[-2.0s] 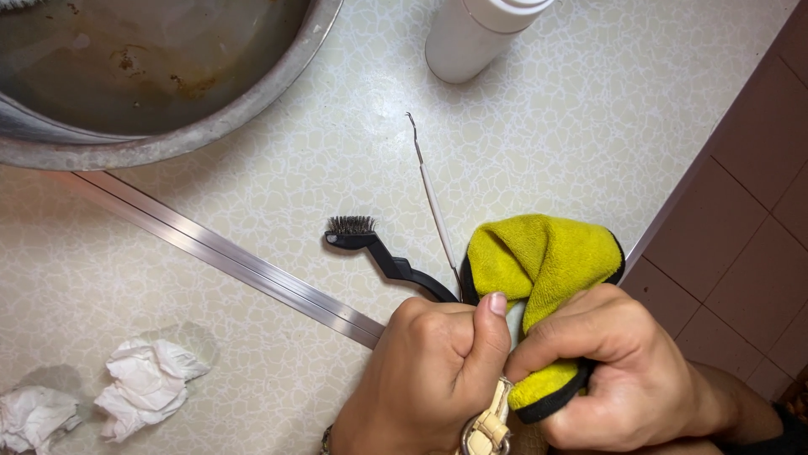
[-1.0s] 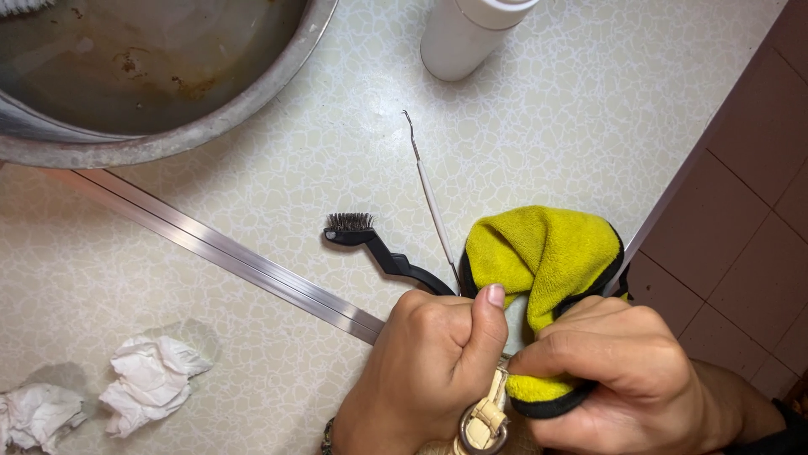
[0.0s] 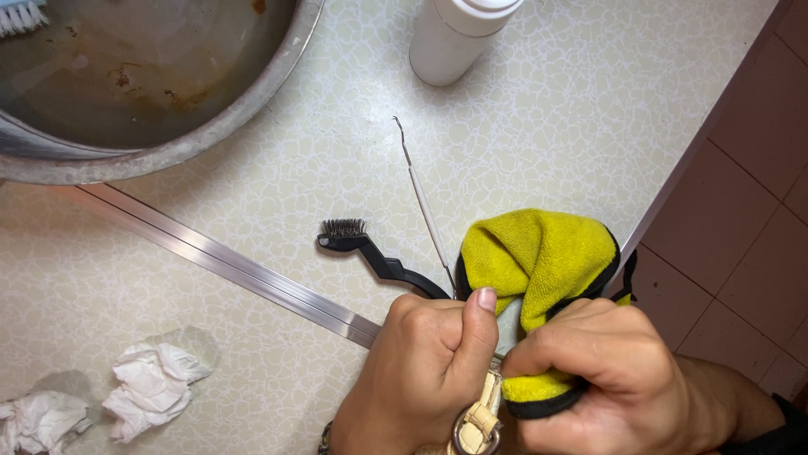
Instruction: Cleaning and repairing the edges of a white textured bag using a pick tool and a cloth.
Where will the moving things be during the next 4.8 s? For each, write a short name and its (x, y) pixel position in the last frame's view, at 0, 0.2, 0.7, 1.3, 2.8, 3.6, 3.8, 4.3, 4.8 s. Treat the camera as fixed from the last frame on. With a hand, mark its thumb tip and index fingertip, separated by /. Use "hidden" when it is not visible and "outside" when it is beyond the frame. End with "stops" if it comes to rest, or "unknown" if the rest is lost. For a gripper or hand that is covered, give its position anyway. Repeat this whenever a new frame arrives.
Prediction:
yellow cloth with black trim: (540, 268) (539, 269) (539, 271) (539, 270) (538, 281) (537, 284) (538, 282) (556, 253) (584, 211)
white-handled pick tool: (425, 216) (425, 216) (425, 216) (425, 216) (425, 216) (425, 216) (425, 216) (425, 216) (442, 208)
cream-white textured bag: (485, 423) (482, 424) (484, 423) (479, 424) (493, 435) (494, 434) (495, 432) (496, 410) (490, 417)
left hand: (490, 297)/(446, 367) (488, 297)/(444, 368) (490, 299)/(450, 368) (487, 302)/(455, 369) (512, 328)/(455, 374) (494, 311)/(452, 365) (494, 310)/(457, 365) (469, 298)/(417, 345) (478, 325)/(459, 383)
right hand: (488, 409)/(510, 383) (499, 399)/(507, 385) (498, 404)/(512, 380) (493, 406)/(512, 384) (527, 416)/(496, 419) (525, 396)/(490, 417) (531, 403)/(480, 417) (578, 274)/(536, 221) (451, 219)/(444, 183)

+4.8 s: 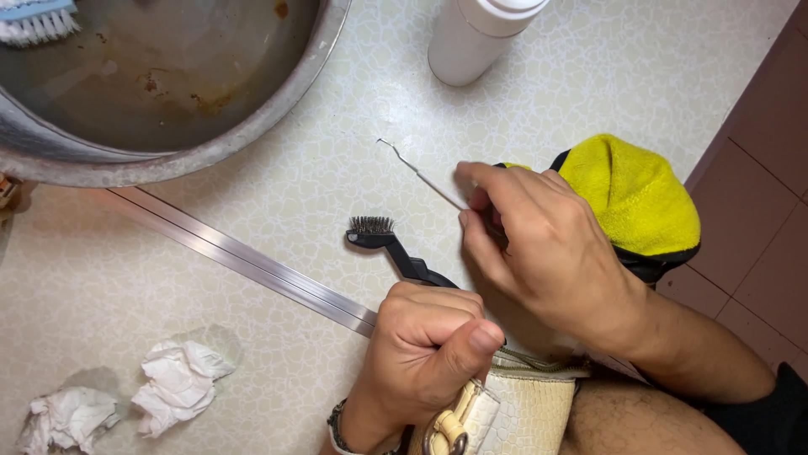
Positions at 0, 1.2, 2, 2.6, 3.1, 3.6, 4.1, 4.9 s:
white-handled pick tool: (457, 205) (589, 292) (607, 295) (604, 292) (592, 293) stops
cream-white textured bag: (510, 415) (516, 438) (506, 441) (502, 440) (496, 438) stops
left hand: (497, 323)/(477, 381) (478, 408)/(481, 432) (479, 416)/(489, 411) (478, 430)/(497, 415) (478, 429)/(492, 419) stops
right hand: (466, 216)/(460, 180) (558, 359)/(567, 341) (538, 386)/(568, 360) (525, 400)/(568, 371) (516, 399)/(561, 368) stops

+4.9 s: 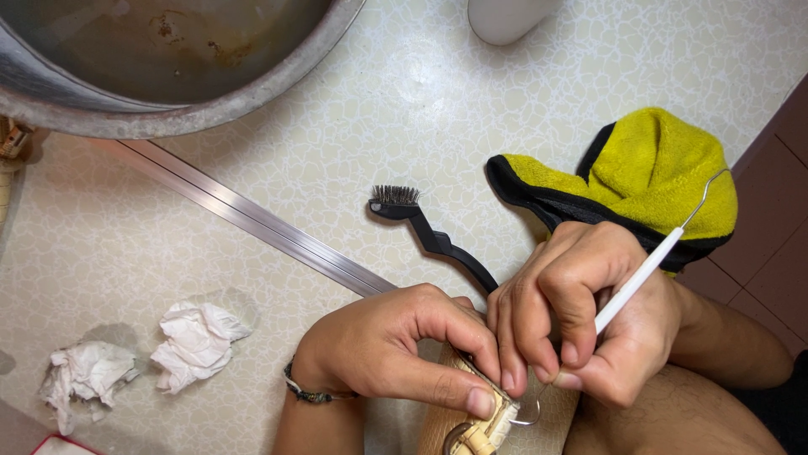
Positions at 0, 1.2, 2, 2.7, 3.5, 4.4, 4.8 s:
white-handled pick tool: (638, 279) (643, 285) (645, 313) (662, 321) (635, 270) (633, 296) (649, 322)
right hand: (540, 383)/(583, 354) (566, 374)/(589, 339) (565, 391)/(536, 390) (526, 396)/(517, 392) (507, 360)/(523, 337) (544, 368)/(528, 362) (564, 401)/(542, 393)

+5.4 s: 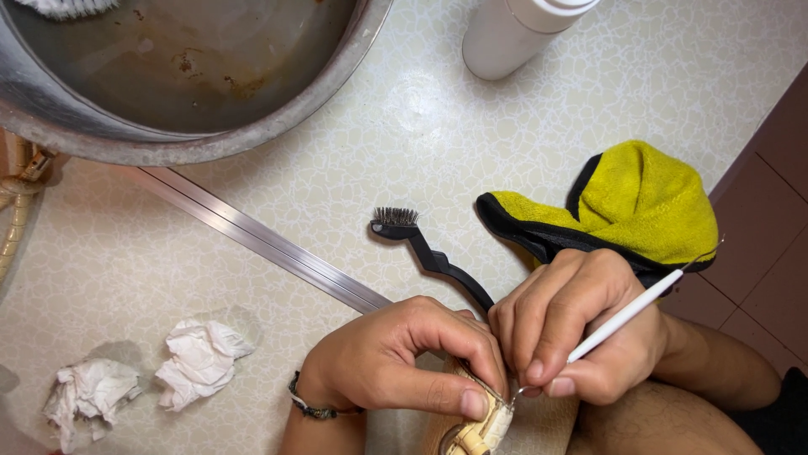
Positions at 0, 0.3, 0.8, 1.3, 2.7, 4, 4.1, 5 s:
white-handled pick tool: (625, 315) (618, 322) (616, 321) (617, 323) (610, 320) stops
right hand: (545, 392)/(537, 386) (541, 396)/(530, 391) (538, 396)/(527, 390) stops

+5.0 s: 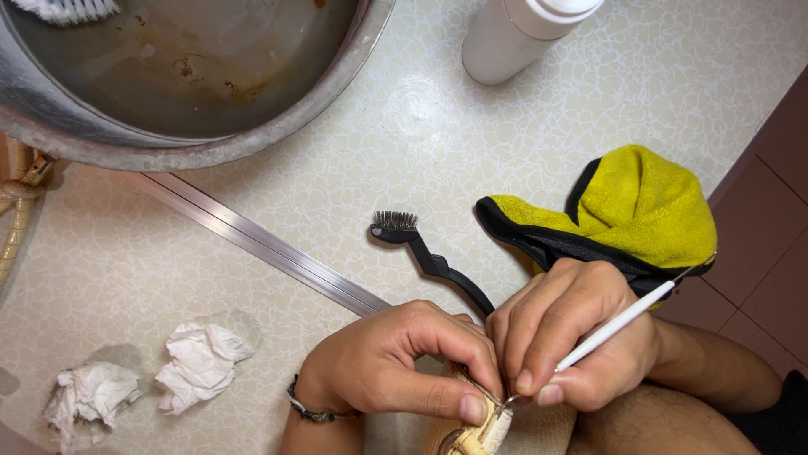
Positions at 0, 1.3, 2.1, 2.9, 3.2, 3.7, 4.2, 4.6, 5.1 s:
white-handled pick tool: (615, 326) (622, 330) (723, 408) (725, 415) (643, 332) (615, 342) (629, 349) (641, 332) (642, 336)
right hand: (536, 402)/(526, 396) (551, 411)/(540, 406) outside (695, 422)/(570, 419) (573, 393)/(584, 388) (551, 415)/(530, 406) (555, 412)/(519, 413) (565, 388)/(523, 396) (558, 389)/(520, 397)

